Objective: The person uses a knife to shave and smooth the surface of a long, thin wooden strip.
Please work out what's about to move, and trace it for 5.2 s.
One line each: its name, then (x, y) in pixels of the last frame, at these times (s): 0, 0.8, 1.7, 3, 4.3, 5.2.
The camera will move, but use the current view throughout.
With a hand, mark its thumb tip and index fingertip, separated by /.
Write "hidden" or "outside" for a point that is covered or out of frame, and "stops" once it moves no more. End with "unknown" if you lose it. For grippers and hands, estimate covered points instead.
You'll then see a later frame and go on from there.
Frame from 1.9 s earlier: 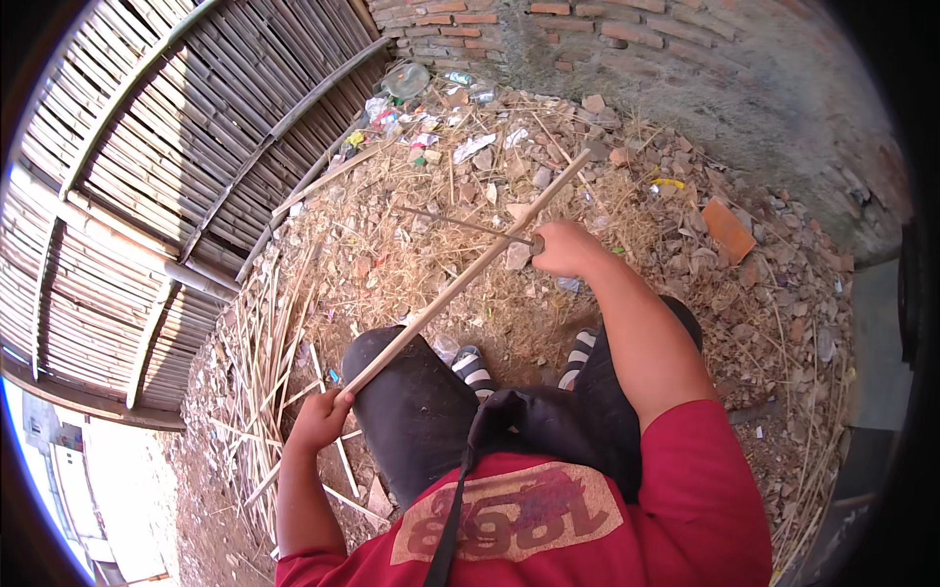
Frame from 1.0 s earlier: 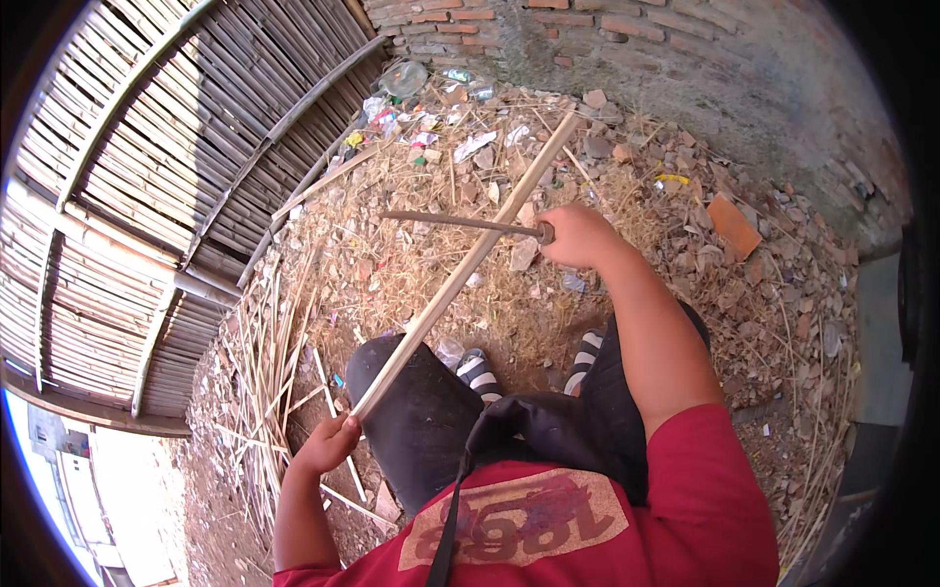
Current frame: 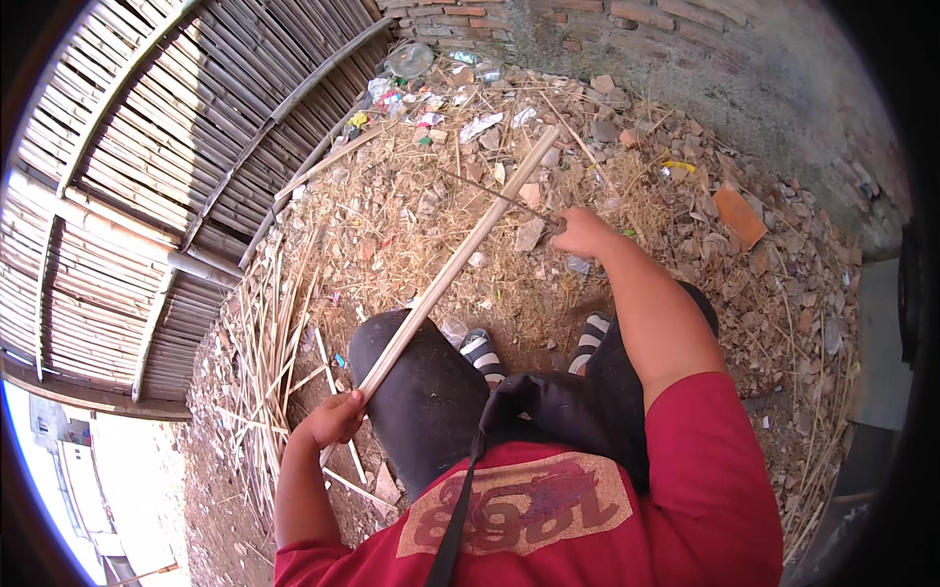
long bamboo strip: (427, 302) (423, 304) (421, 307) (419, 302) (415, 326) (418, 325)
long-bladed knife: (507, 200) (467, 232) (472, 217) (474, 219) (464, 234) (473, 257)
left hand: (360, 388)/(358, 418) (356, 392)/(353, 421) (358, 394)/(353, 421) (360, 394)/(354, 409) (377, 402)/(358, 412) (376, 400)/(354, 410)
right hand: (558, 242)/(558, 233) (537, 248)/(536, 240) (536, 245)/(538, 238) (544, 238)/(542, 231) (529, 257)/(528, 249) (544, 261)/(541, 251)

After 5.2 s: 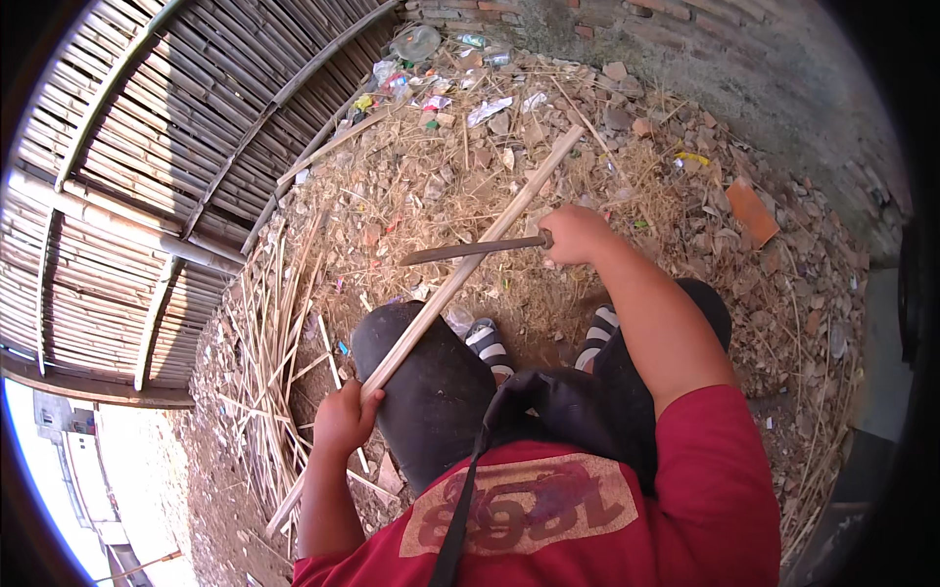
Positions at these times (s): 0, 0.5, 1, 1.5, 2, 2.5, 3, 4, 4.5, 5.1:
long-bladed knife: (485, 247) (506, 199) (491, 206) (474, 231) (450, 280) (451, 277) (464, 253) (481, 222) (459, 251) (496, 206)
right hand: (557, 254)/(555, 242) (564, 236)/(564, 230) (553, 243)/(556, 235) (541, 258)/(545, 248) (532, 279)/(528, 271) (531, 280)/(529, 269) (539, 266)/(537, 253) (542, 256)/(540, 244) (532, 267)/(535, 252) (551, 246)/(549, 239)

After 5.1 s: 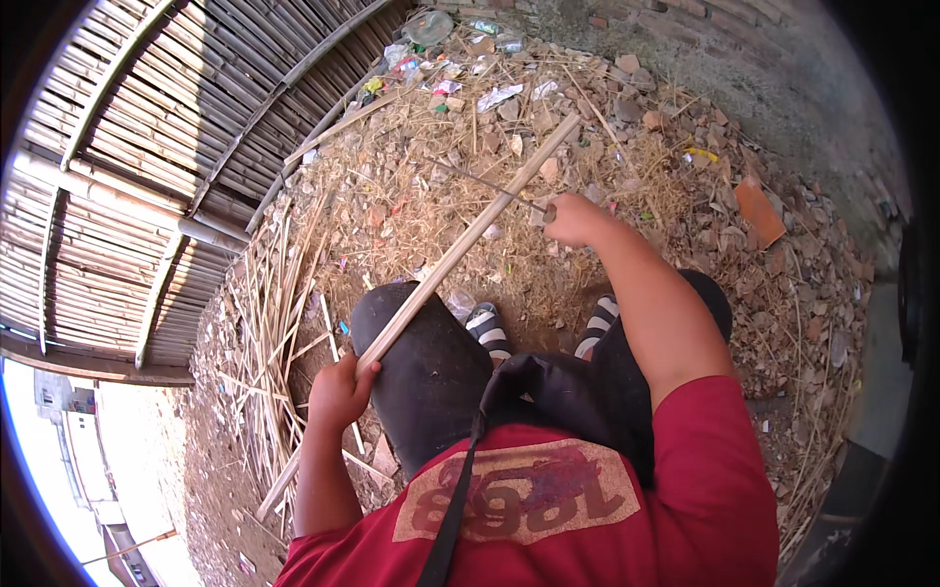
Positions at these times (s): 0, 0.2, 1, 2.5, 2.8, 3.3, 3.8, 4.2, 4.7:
long bamboo strip: (417, 298) (429, 282) (423, 302) (428, 289) (435, 280) (429, 285) stops
long-bladed knife: (499, 189) (459, 239) (465, 232) (509, 172) (479, 211) (487, 194) (493, 188) (520, 174) (472, 199)
right hand: (553, 231)/(551, 224) (537, 247)/(534, 236) (540, 247)/(540, 237) (556, 222)/(556, 215) (553, 229)/(552, 220) (553, 224)/(550, 214) (560, 225)/(556, 218) (561, 219)/(559, 211) (544, 233)/(544, 221)

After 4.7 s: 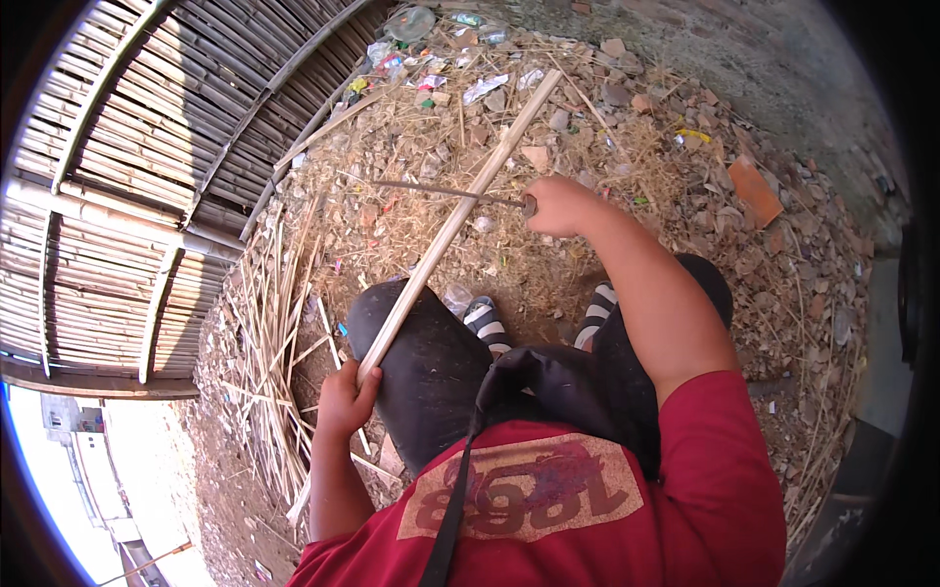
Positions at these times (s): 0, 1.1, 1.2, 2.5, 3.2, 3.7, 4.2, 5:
long-bladed knife: (461, 192) (499, 166) (495, 168) (477, 180) (482, 181) (470, 196) (460, 223) (473, 206)

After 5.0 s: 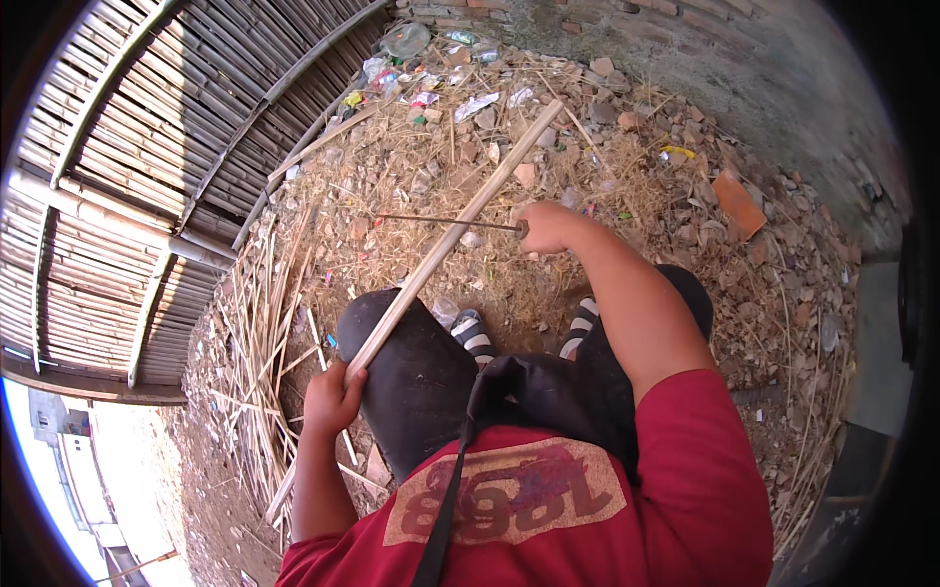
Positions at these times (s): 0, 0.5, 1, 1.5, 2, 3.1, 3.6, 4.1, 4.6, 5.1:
long bamboo strip: (407, 293) (398, 309) (401, 301) (406, 297) (407, 300) (398, 311) (403, 309) (404, 327) (426, 306) (417, 292)
long-bladed knife: (458, 222) (478, 200) (453, 214) (437, 249) (458, 213) (432, 260) (451, 243) (440, 231) (442, 255) (470, 186)
left hand: (363, 375)/(348, 384) (361, 373)/(344, 385) (363, 373)/(346, 385) (363, 374)/(346, 384) (366, 372)/(348, 384) (366, 372)/(347, 384) (369, 373)/(346, 382) (355, 415)/(331, 425) (369, 398)/(348, 413) (367, 392)/(352, 409)
right hand: (529, 249)/(529, 237) (531, 246)/(537, 236) (519, 246)/(519, 232) (514, 254)/(513, 246) (525, 243)/(528, 233) (509, 267)/(504, 256) (519, 254)/(513, 240) (515, 246)/(514, 233) (515, 252)/(514, 246) (524, 235)/(533, 226)

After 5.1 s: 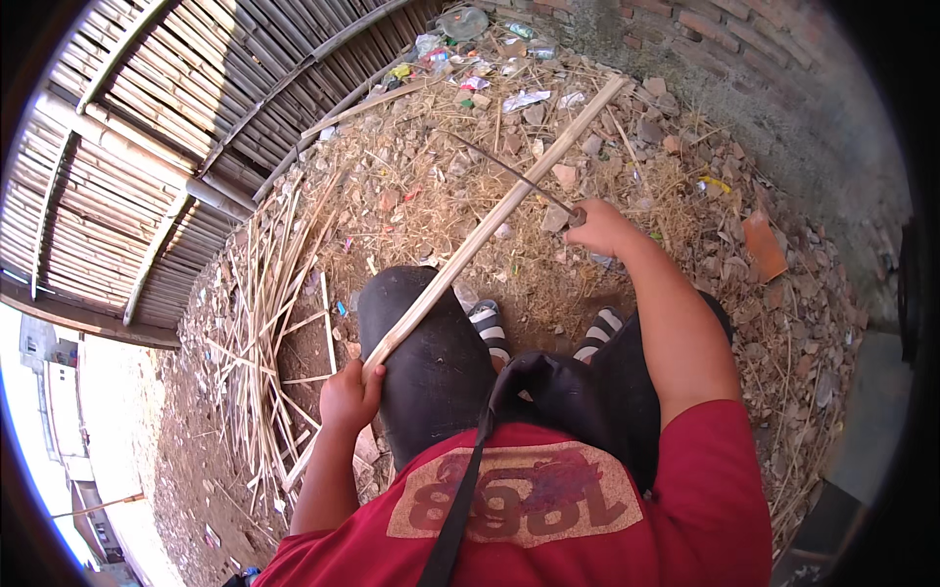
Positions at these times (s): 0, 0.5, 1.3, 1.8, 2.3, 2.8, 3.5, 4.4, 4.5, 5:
long-bladed knife: (520, 178) (461, 240) (489, 227) (488, 241) (505, 194) (497, 195) (500, 198) (477, 240) (511, 195) (496, 187)
right hand: (566, 236)/(574, 228) (543, 259)/(540, 247) (562, 257)/(561, 237) (559, 264)/(560, 245) (559, 247)/(566, 230) (559, 244)/(565, 218) (553, 253)/(560, 240) (544, 270)/(551, 250) (561, 253)/(569, 238) (554, 240)/(553, 222)

